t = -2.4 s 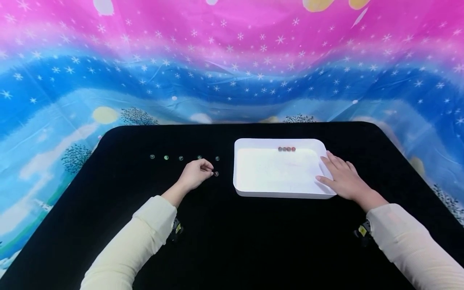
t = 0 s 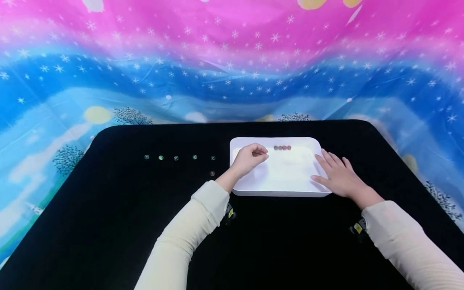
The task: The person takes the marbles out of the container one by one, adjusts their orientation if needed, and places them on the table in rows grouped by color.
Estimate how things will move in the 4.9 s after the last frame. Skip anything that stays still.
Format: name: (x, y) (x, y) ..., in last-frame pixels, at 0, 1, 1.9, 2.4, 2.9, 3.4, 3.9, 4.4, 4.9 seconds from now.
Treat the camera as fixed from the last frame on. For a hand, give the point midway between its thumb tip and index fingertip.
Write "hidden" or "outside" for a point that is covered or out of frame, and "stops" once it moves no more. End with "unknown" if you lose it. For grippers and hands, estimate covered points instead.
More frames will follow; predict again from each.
left hand: (271, 154) (282, 150) (285, 145) (284, 144) (281, 143) (281, 144) (280, 146) stops

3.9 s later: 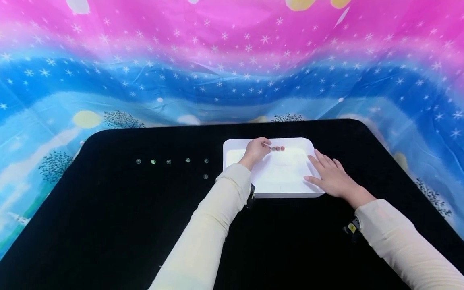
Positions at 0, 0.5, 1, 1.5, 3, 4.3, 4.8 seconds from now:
dark reddish glass marble: (270, 148) (270, 148) (270, 149) (270, 149) (268, 153) (257, 161) (243, 162)
left hand: (273, 147) (273, 148) (272, 149) (273, 150) (271, 155) (261, 162) (247, 163)

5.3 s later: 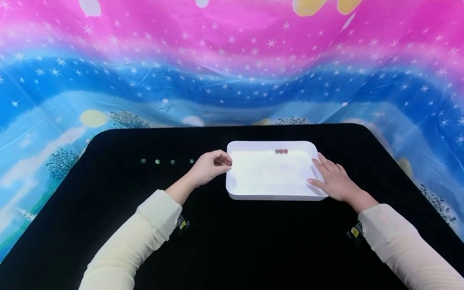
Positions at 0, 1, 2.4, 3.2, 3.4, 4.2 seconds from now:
dark reddish glass marble: (230, 164) (199, 170) (190, 177) stops
left hand: (233, 165) (202, 170) (193, 179) (193, 179) (192, 179) (200, 162)

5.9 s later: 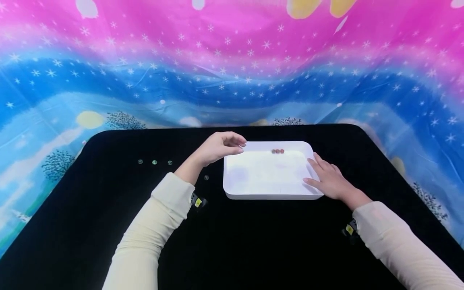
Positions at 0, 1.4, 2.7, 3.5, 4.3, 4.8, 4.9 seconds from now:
left hand: (247, 147) (268, 135) (277, 138) (275, 149) stops

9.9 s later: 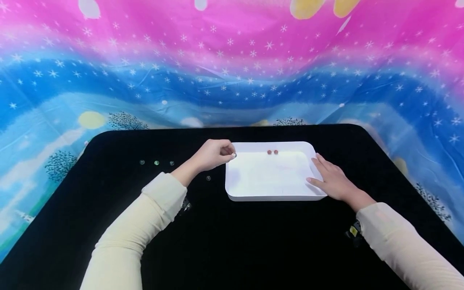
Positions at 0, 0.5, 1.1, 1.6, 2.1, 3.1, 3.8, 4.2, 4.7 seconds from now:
reddish glass marble: (233, 155) (202, 165) (186, 177) (174, 179) (168, 181) stops
left hand: (237, 155) (205, 166) (188, 177) (177, 180) (170, 181) (230, 167) (237, 165) (236, 163) (234, 158)

